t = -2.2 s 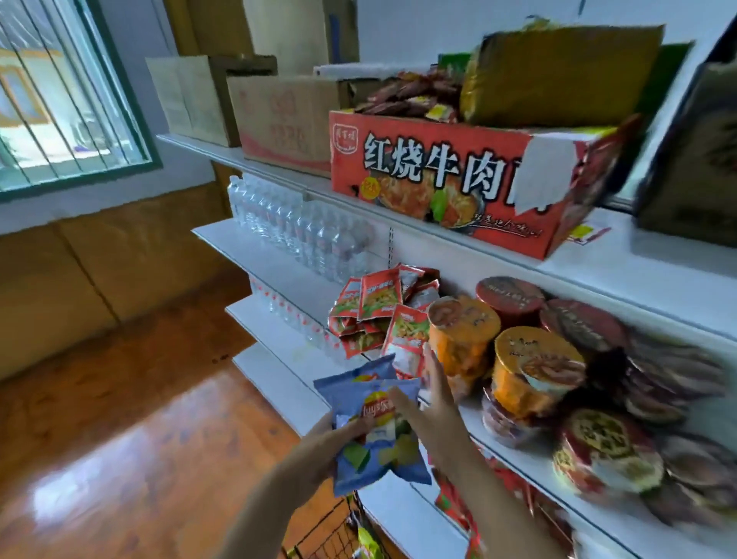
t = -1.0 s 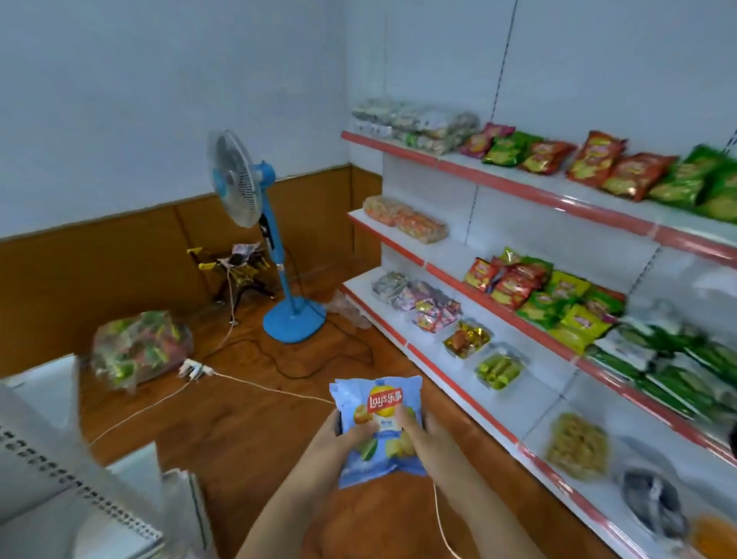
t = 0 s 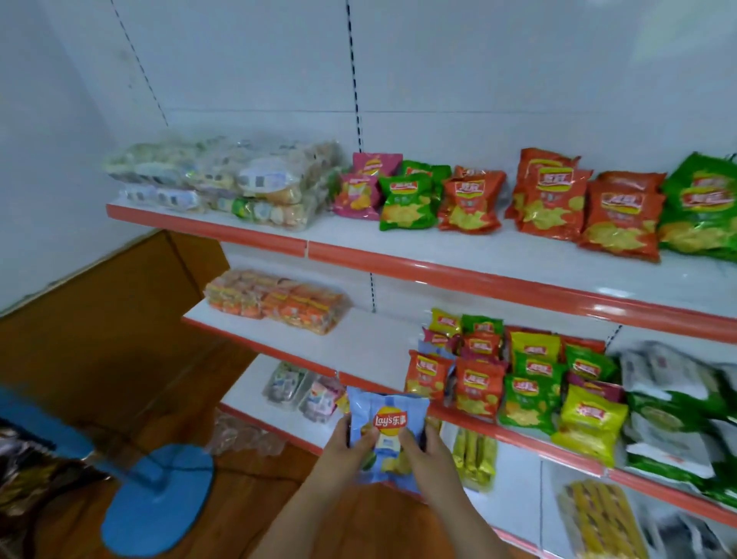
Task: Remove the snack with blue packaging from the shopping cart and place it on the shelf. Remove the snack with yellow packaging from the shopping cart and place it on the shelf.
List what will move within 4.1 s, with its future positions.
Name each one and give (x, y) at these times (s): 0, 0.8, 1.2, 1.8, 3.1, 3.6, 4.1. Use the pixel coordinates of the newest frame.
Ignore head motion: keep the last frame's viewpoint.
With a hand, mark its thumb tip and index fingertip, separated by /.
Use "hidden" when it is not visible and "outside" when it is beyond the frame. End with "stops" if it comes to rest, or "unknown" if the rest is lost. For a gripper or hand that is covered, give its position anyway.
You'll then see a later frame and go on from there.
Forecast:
blue chip bags: (387, 436) (386, 329) (401, 321) (380, 312) hidden hidden hidden
left hand: (375, 431)/(373, 419) (381, 333)/(376, 332) (398, 324)/(387, 321) (395, 337)/(389, 319) unknown
right hand: (397, 426)/(406, 417) (394, 331)/(402, 331) (411, 329)/(422, 321) (412, 340)/(439, 335) unknown

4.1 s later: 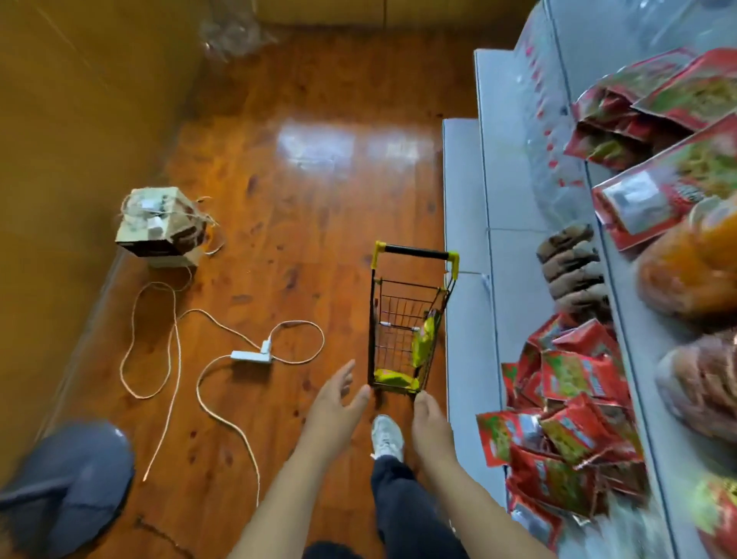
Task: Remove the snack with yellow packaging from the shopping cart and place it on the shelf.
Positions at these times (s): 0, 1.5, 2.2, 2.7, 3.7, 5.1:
yellow chip bag: (395, 379) (392, 346) (396, 362) (404, 355) (407, 356) hidden
yellow chip bag: (424, 341) (424, 336) (421, 348) (417, 355) (405, 335) outside
left hand: (368, 385)/(354, 358) (390, 334)/(387, 334) (392, 350)/(395, 345) (397, 347)/(403, 337) (402, 344)/(403, 342) unknown
right hand: (415, 391)/(412, 382) (409, 335)/(408, 332) (421, 331)/(424, 329) (411, 333)/(412, 335) (405, 324)/(407, 330) unknown

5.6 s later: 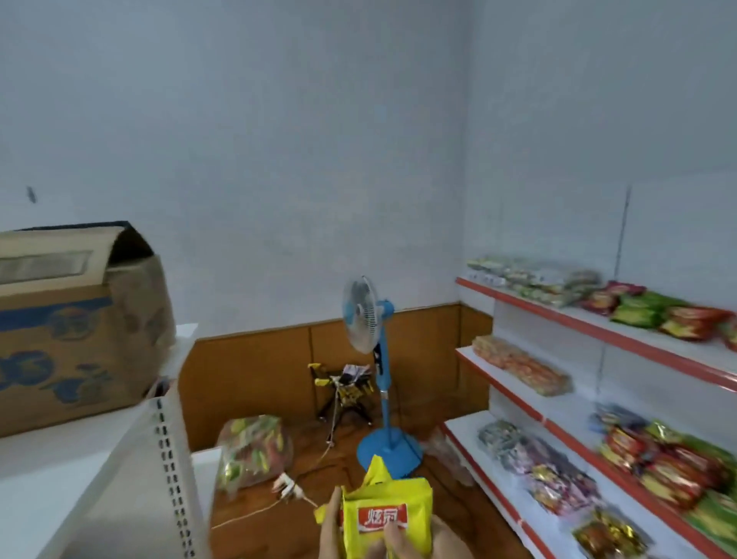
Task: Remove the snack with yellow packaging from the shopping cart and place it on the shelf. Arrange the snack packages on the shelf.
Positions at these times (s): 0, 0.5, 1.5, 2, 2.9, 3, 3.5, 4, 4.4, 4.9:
yellow chip bag: (387, 530) (513, 465) (585, 445) (597, 458) (599, 467) (602, 470) (600, 466) (598, 459) stops
yellow chip bag: (371, 482) (494, 407) (583, 379) (595, 400) (601, 415) (602, 417) (609, 421) stops
right hand: outside (518, 411)/(523, 409) (583, 386)/(588, 382) (592, 404)/(593, 395) (593, 415)/(614, 406) (589, 422)/(602, 405) (594, 427)/(605, 409) (624, 419)/(648, 413) (660, 394)/(678, 393) (704, 350)/(730, 332)

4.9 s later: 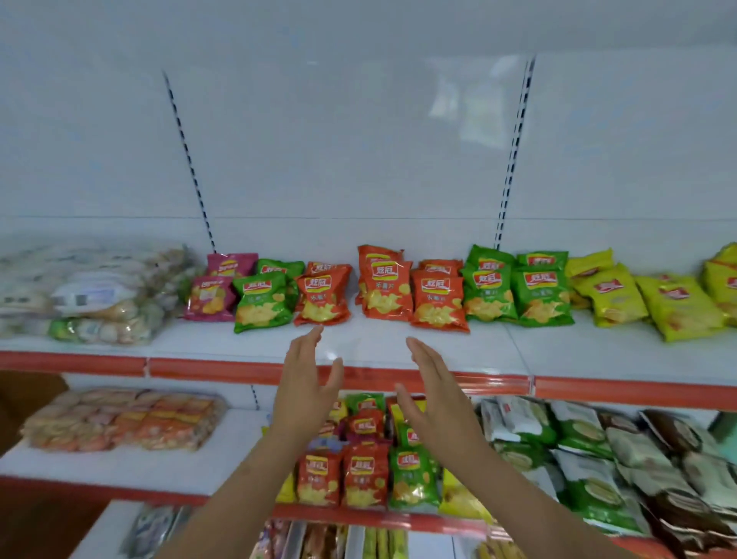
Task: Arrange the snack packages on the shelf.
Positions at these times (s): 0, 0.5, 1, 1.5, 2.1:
green chip bag: (261, 302) (261, 302) (261, 302) (244, 306) (260, 285)
left hand: (338, 358)/(323, 327) (311, 301)/(305, 285) (314, 303)/(310, 272) (235, 314)/(212, 321) (251, 293)/(242, 283)
right hand: (396, 383)/(406, 336) (322, 301)/(335, 295) (328, 302)/(333, 282) (270, 301)/(268, 281) (266, 288)/(279, 285)

